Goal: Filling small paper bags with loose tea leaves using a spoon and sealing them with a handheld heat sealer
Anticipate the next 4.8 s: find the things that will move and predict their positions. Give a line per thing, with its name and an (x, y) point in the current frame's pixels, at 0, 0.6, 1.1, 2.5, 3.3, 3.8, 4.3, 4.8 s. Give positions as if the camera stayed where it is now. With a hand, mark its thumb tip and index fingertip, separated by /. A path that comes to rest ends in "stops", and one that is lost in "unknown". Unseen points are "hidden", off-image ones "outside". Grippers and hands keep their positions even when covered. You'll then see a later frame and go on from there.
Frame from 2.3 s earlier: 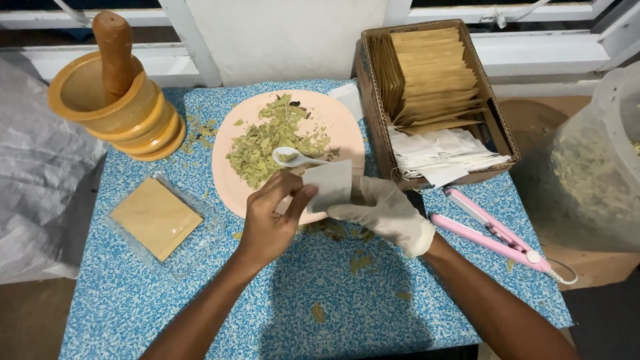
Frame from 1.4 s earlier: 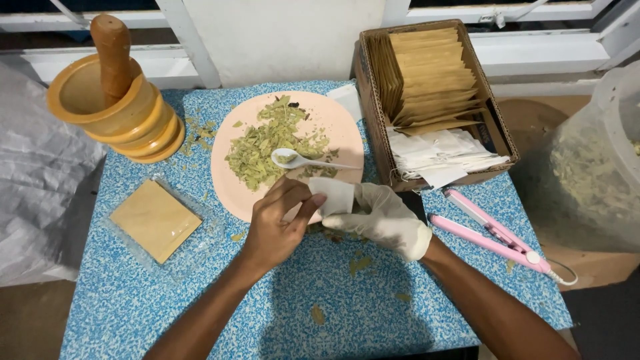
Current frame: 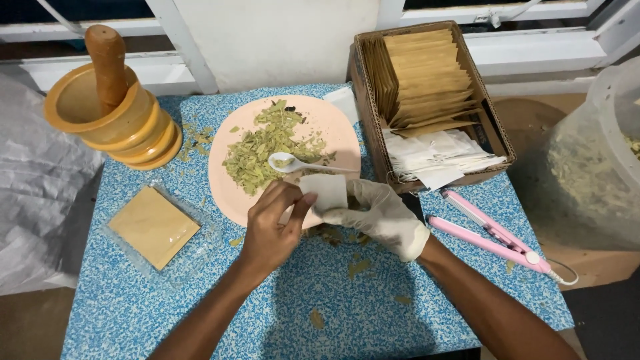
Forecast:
small white paper tea bag: (324, 194) (328, 196) (329, 197) (331, 215) (330, 217) (334, 219) (315, 212) (331, 223)
left hand: (313, 194)/(308, 206) (314, 198)/(307, 211) (316, 196)/(307, 207) (326, 209)/(316, 214) (318, 204)/(321, 211) (319, 215)/(323, 219) (300, 196)/(302, 177) (324, 215)/(323, 208)
right hand: (316, 212)/(314, 200) (315, 225)/(312, 209) (319, 224)/(315, 209) (326, 214)/(317, 200) (327, 207)/(326, 190) (333, 197)/(330, 191) (322, 205)/(315, 198) (321, 205)/(322, 196)

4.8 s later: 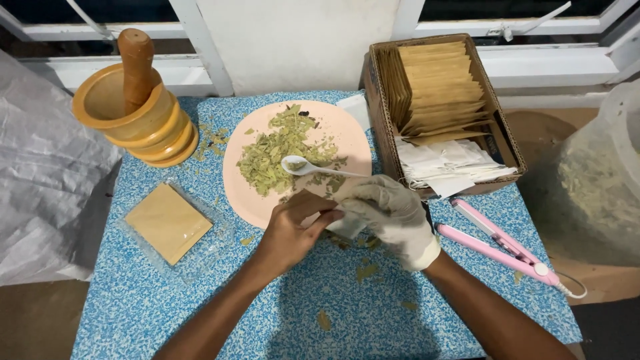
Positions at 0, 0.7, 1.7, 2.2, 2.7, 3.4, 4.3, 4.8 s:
small white paper tea bag: (346, 223) (346, 215) (344, 224) (345, 221) (345, 221) (345, 223) (344, 219) (332, 216)

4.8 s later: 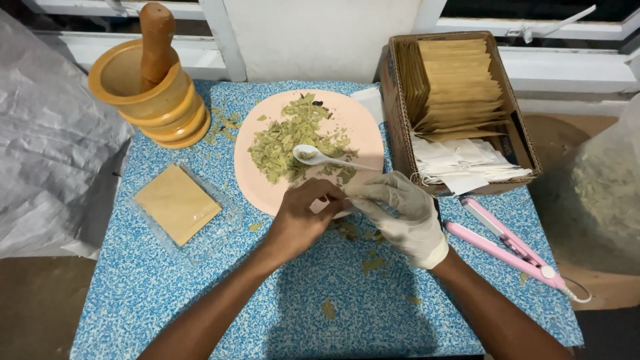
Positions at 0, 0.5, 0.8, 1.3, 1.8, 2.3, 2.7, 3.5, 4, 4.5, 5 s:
small white paper tea bag: (344, 207) (358, 191) (357, 187) (344, 184) (353, 177) (331, 176) (346, 186) (347, 192) (345, 194) (344, 197) (340, 210)
pink handheld heat sealer: (507, 244) (507, 244) (494, 239) (494, 233) (473, 229) (378, 168) (368, 187) (366, 194) (365, 196) stops
left hand: (348, 204)/(346, 200) (342, 192)/(340, 184) (339, 193)/(335, 185) (325, 191)/(321, 186) (337, 182)/(333, 175) (320, 181)/(317, 177) (328, 194)/(325, 185) (330, 199)/(328, 196) (330, 200)/(328, 197) stops
right hand: (346, 199)/(352, 196) (386, 214)/(407, 174) (467, 235)/(484, 201) (481, 249)/(502, 221) (460, 261)/(476, 194) (359, 190)/(388, 132) (350, 212)/(356, 154) (354, 213)/(369, 173) (353, 213)/(367, 179) (360, 215)/(372, 186) (359, 213)/(372, 192)

